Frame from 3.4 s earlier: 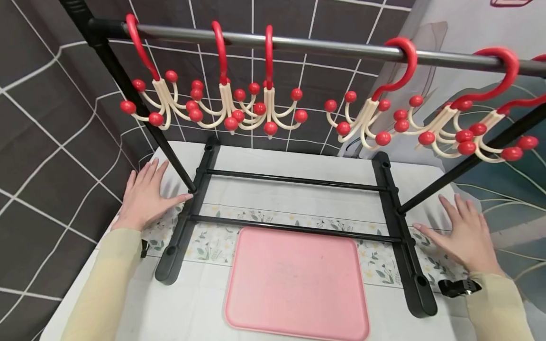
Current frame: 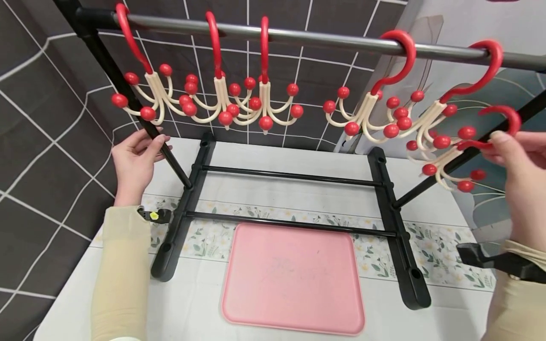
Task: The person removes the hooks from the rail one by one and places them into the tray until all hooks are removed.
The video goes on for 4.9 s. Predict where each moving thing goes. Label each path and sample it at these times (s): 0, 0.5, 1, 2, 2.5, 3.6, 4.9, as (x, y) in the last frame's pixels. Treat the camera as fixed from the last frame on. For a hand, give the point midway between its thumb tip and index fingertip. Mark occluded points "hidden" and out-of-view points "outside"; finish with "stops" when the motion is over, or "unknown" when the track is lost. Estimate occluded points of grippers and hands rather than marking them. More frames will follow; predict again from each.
red and cream multi-prong hook: (452, 154) (400, 186) (348, 203) (279, 238) (258, 251) stops
right hand: (506, 133) (436, 172) (373, 192) (292, 228) (270, 244) (387, 158) (503, 72)

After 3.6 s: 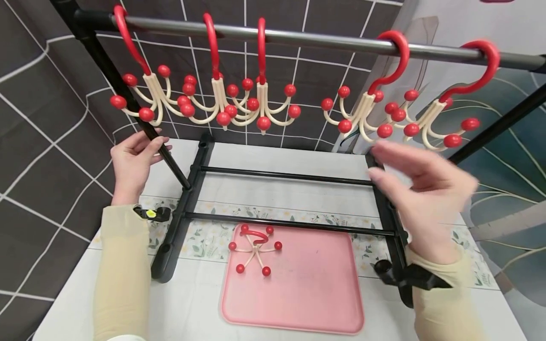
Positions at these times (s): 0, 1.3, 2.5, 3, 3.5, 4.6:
red and cream multi-prong hook: (433, 111) (434, 111) (458, 121) (407, 154) (337, 191) (299, 247)
right hand: (383, 157) (497, 71) (516, 92) (446, 137) (361, 187) (317, 246)

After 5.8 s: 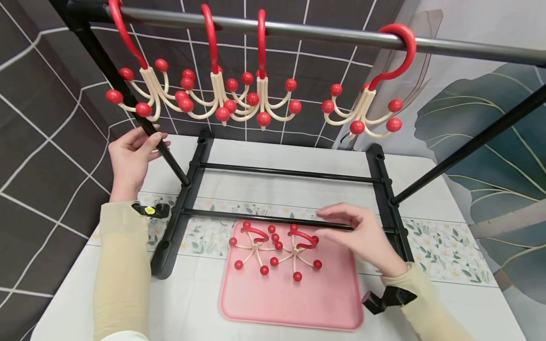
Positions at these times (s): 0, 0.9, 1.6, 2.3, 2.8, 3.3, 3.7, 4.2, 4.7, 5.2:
red and cream multi-prong hook: (365, 101) (365, 101) (366, 101) (365, 99) (383, 90) (401, 94) (393, 114) (361, 162) (343, 201) (338, 235)
right hand: (323, 225) (436, 97) (405, 62) (413, 58) (443, 43) (468, 49) (450, 86) (398, 149) (372, 194) (365, 230)

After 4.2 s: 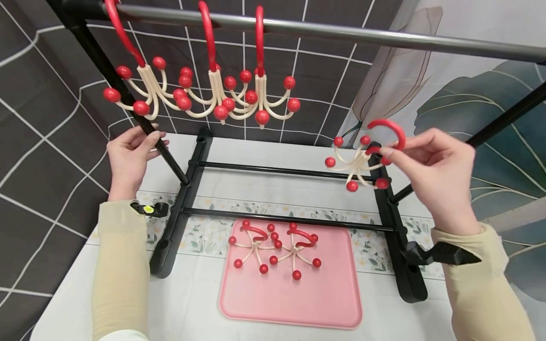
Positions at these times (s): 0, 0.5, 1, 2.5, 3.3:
red and cream multi-prong hook: (360, 160) (343, 200) (337, 234) (329, 251) (329, 251)
right hand: (398, 148) (371, 193) (364, 228) (354, 228) (327, 108)

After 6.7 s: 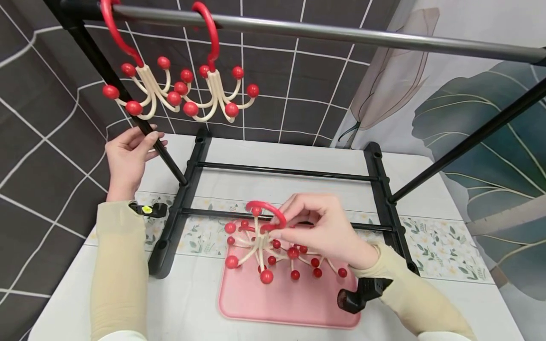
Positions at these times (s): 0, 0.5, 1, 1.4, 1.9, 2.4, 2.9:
red and cream multi-prong hook: (260, 241) (249, 284) (252, 289) stops
right hand: (281, 233) (264, 281) (262, 287) (260, 293) (261, 284) (303, 189) (292, 116)

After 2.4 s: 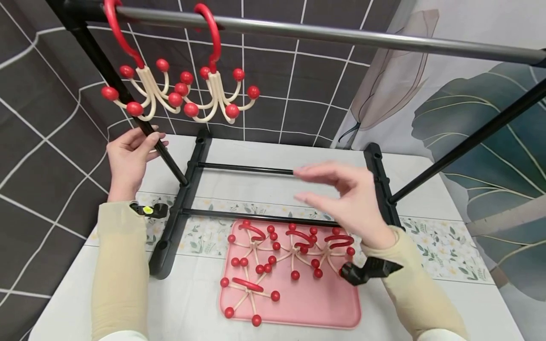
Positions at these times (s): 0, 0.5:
right hand: (303, 189) (291, 117)

